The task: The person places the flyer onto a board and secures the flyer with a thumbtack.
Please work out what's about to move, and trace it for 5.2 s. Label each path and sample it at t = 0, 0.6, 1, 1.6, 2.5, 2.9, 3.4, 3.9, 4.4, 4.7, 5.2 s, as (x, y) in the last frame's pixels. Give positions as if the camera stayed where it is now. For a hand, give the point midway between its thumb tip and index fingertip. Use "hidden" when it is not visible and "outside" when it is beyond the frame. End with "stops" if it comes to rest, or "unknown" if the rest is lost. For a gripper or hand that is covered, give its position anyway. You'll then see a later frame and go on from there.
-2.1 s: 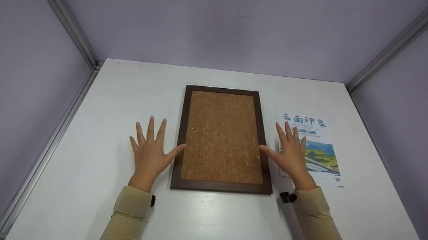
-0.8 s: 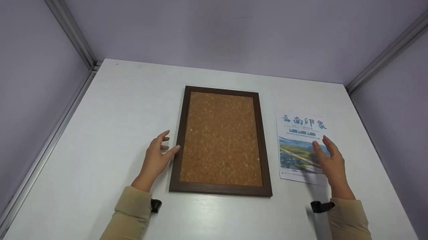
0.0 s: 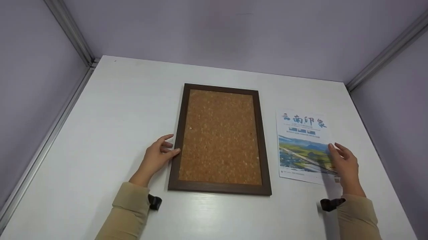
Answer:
colorful landscape travel flyer: (308, 146) (307, 145) (307, 144) (306, 140) (285, 133) (284, 134) (284, 133) (284, 133) (283, 134) (283, 134) (281, 137)
left hand: (177, 141) (178, 145) (181, 152) (181, 152) (181, 152) (188, 146) (195, 142) (203, 140) (215, 141) (220, 144) (231, 145)
right hand: (333, 143) (333, 152) (330, 155) (328, 152) (311, 146) (311, 146) (311, 147) (312, 146) (313, 147) (311, 146) (309, 148)

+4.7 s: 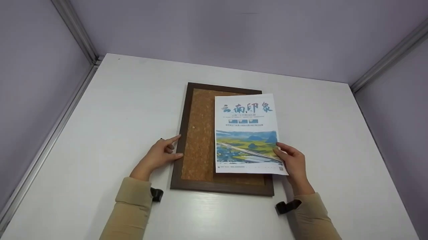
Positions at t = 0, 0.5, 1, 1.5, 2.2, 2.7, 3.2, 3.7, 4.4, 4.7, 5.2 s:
left hand: (183, 143) (192, 143) (201, 145) (203, 145) (203, 145) (203, 145) (203, 146) (203, 146) (200, 143) (183, 137) (181, 139)
right hand: (276, 145) (274, 146) (273, 145) (272, 147) (271, 148) (272, 149) (279, 143) (284, 140) (283, 145) stops

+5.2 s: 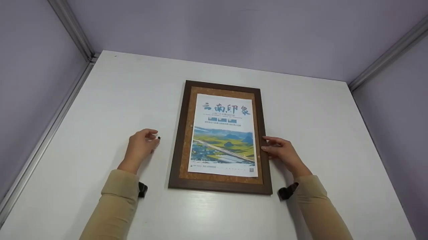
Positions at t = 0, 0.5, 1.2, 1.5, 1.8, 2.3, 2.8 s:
small black thumbtack: (159, 137) (161, 137) (168, 136) (176, 128) (188, 122) (203, 116) (212, 110)
left hand: (159, 135) (162, 137) (170, 135) (177, 127) (190, 122) (205, 115) (213, 109)

